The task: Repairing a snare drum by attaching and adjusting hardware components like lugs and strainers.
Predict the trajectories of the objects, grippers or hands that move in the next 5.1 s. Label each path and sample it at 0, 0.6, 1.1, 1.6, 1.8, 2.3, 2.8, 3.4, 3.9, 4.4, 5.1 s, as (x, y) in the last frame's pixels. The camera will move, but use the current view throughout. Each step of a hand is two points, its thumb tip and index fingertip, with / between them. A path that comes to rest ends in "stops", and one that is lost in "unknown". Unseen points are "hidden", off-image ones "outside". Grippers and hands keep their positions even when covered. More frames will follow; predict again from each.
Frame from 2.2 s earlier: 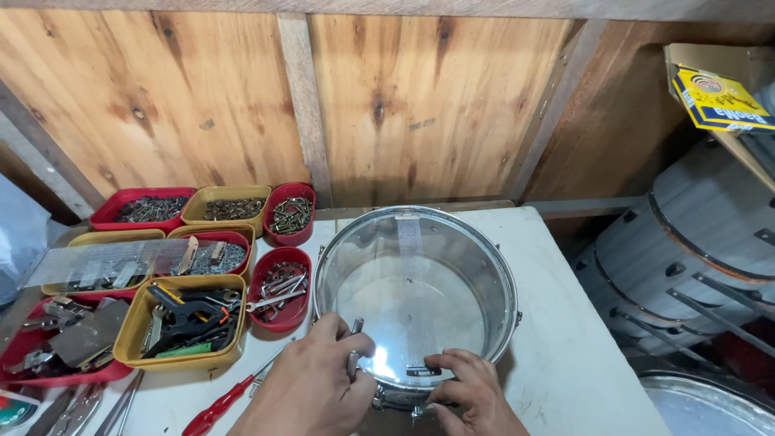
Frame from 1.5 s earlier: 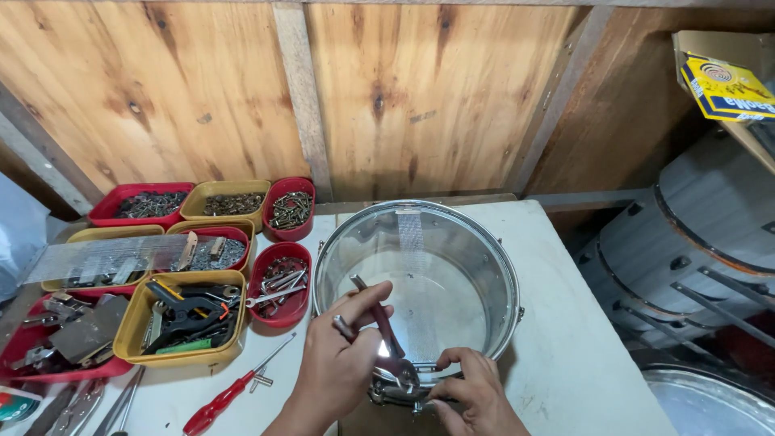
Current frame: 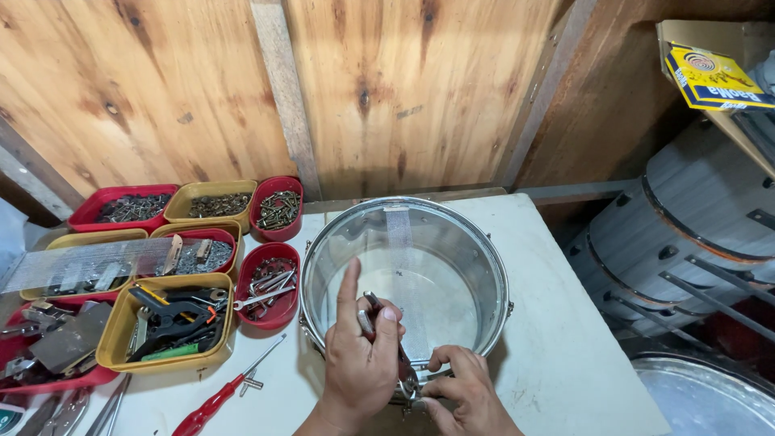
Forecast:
locking pliers: (390, 345) (391, 343) (397, 322) (399, 325) (403, 323) (421, 304) (429, 294) (426, 307) (430, 302) (419, 317) (430, 295)
left hand: (386, 311)/(352, 261) (396, 325)/(399, 323) (409, 330)/(415, 324) (411, 329)/(416, 324) (414, 328)/(419, 321) (426, 314)/(430, 306) (435, 313)/(435, 302) (455, 335)/(437, 295) (435, 331)/(427, 329) (430, 340)/(416, 335) (430, 356)/(428, 321)
right hand: (421, 401)/(422, 395) (421, 401)/(423, 393) (440, 385)/(418, 374) (441, 385)/(421, 371) (438, 381)/(426, 376) (437, 361)/(433, 372) (423, 307)/(430, 248) (392, 304)/(388, 290) (411, 292)/(409, 303) (367, 324)/(405, 318) (390, 290)/(413, 296)

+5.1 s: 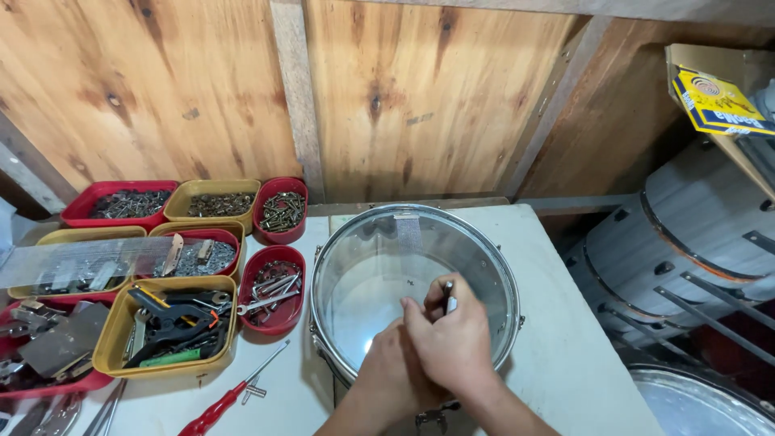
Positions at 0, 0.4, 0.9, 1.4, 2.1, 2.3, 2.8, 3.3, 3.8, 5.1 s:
locking pliers: (448, 308) (444, 322) (444, 329) (451, 339) (451, 334) (445, 333) (456, 333) (454, 331) (455, 334) (441, 316)
left hand: (446, 370)/(445, 333) (355, 362)/(340, 369) (351, 375)/(340, 385) (431, 409)/(414, 393) (424, 404)/(412, 394) (422, 410)/(412, 396) (425, 315)/(436, 291) (377, 322)/(383, 301) (289, 377)/(286, 361) (294, 412)/(282, 397)
right hand: (409, 302)/(433, 309) (423, 288)/(436, 290) (425, 302)/(436, 303) (442, 303)/(456, 308) (440, 302)/(452, 305) (433, 305)/(446, 309) (449, 298)/(463, 301) (448, 298)/(461, 301) (450, 296)/(463, 298) (434, 274)/(441, 268)

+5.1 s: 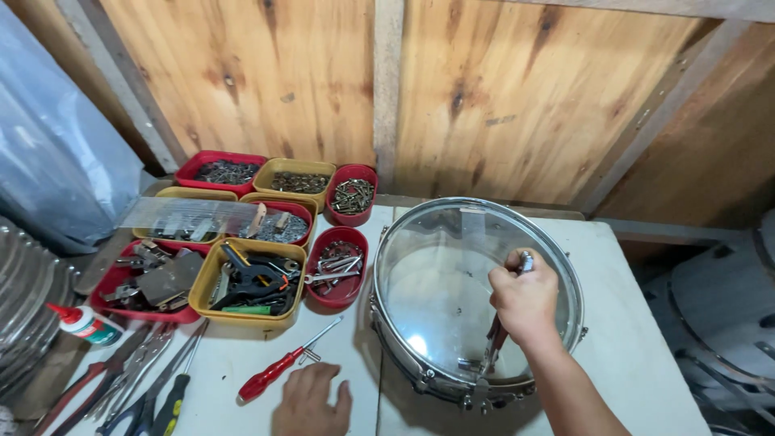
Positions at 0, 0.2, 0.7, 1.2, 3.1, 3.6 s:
locking pliers: (503, 319) (503, 319) (499, 312) (500, 316) (509, 294) (506, 294)
chrome snare drum: (477, 300) (477, 300) (477, 300) (477, 300) (514, 286) (510, 285)
black and yellow screwdriver: (184, 375) (184, 375) (184, 375) (301, 360) (229, 378) (219, 356)
left hand: (346, 380)/(337, 364) (275, 392)/(261, 367) unknown
right hand: (501, 275)/(510, 270) (502, 274)/(509, 269) (495, 265)/(499, 261) (497, 271)/(506, 269) (515, 243)/(526, 241) (513, 245)/(523, 243)

